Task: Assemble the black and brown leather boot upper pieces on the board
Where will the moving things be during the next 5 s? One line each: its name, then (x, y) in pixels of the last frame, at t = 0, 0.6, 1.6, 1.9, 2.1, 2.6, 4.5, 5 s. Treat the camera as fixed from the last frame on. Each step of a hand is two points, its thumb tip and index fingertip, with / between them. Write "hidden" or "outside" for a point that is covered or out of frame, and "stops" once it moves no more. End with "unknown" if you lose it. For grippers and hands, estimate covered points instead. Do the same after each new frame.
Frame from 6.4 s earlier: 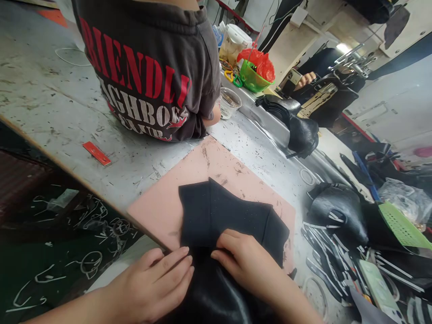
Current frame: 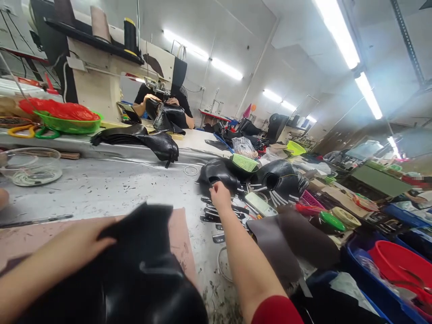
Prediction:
black fabric boot shaft panel: (132, 232) outside outside outside outside outside outside (82, 282)
glossy black leather quarter piece with straps: (125, 286) (78, 263) (78, 263) (78, 263) (78, 263) (78, 263) (79, 270) (110, 223)
U-shaped black leather vamp piece: (217, 176) (188, 299) outside outside outside outside hidden outside
left hand: (102, 221)/(111, 222) (199, 297)/(202, 303) (222, 323)/outside (191, 299)/(193, 260) (190, 297)/(199, 250) (195, 293)/(190, 302) outside/(41, 321) unknown
right hand: (212, 188)/(211, 187) (214, 291)/(210, 315) (268, 301)/(264, 313) outside (227, 305)/(220, 294) (198, 290)/(200, 292) (150, 239)/(153, 236) (131, 190)/(140, 185)

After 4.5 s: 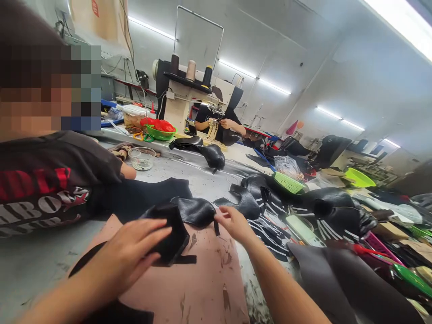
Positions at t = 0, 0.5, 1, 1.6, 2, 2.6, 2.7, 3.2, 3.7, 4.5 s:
black fabric boot shaft panel: (145, 196) (183, 222) (234, 256) (200, 207) (202, 231) stops
glossy black leather quarter piece with straps: (179, 221) (201, 198) (225, 282) (197, 227) (196, 253) (196, 253) (197, 253) (195, 255) (195, 250) (189, 255)
U-shaped black leather vamp piece: (101, 293) (110, 270) (117, 254) (115, 276) (129, 272) (130, 269) (131, 269) (131, 267) stops
right hand: (215, 218)/(215, 217) (220, 180)/(220, 178) outside (201, 242)/(203, 233) (205, 292)/(210, 272) (204, 294)/(213, 269) (204, 295)/(212, 269) (203, 291)/(209, 267) (215, 291)/(228, 295) outside

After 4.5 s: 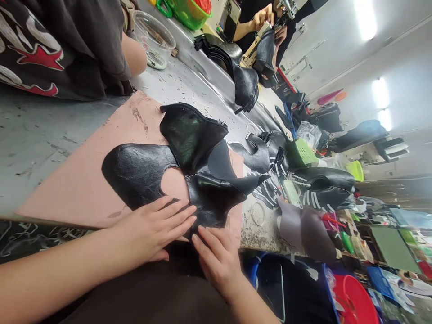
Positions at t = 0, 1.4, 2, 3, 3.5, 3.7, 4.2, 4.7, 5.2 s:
glossy black leather quarter piece with straps: (203, 180) (242, 195) (280, 209) (272, 204) (284, 201) (282, 198) (275, 199) (260, 198) (254, 195)
U-shaped black leather vamp piece: (136, 174) hidden (139, 315) (138, 304) (141, 289) (146, 265) (154, 258) (171, 261) (175, 262)
right hand: (201, 246)/(192, 238) (248, 205)/(245, 201) (258, 235)/(251, 183) (246, 227)/(246, 176) (252, 226)/(251, 188) (254, 223)/(252, 178) (246, 214)/(249, 175) (242, 202)/(241, 187) (241, 197)/(240, 191)

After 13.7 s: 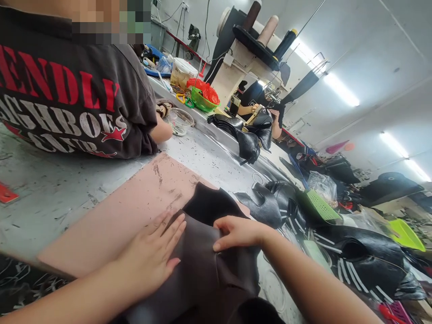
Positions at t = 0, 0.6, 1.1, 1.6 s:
black fabric boot shaft panel: (213, 204) (217, 209) (233, 204) (258, 212)
glossy black leather quarter piece with straps: (229, 261) (218, 252) (225, 238) (225, 218)
U-shaped black leather vamp piece: (175, 297) (179, 288) (171, 268) (189, 258)
left hand: (186, 256)/(184, 226) (193, 258)/(204, 239) (204, 232)/(214, 220) (269, 306)/(262, 293)
right hand: (213, 254)/(217, 247) (232, 261)/(247, 257) (249, 273)/(245, 269) unknown

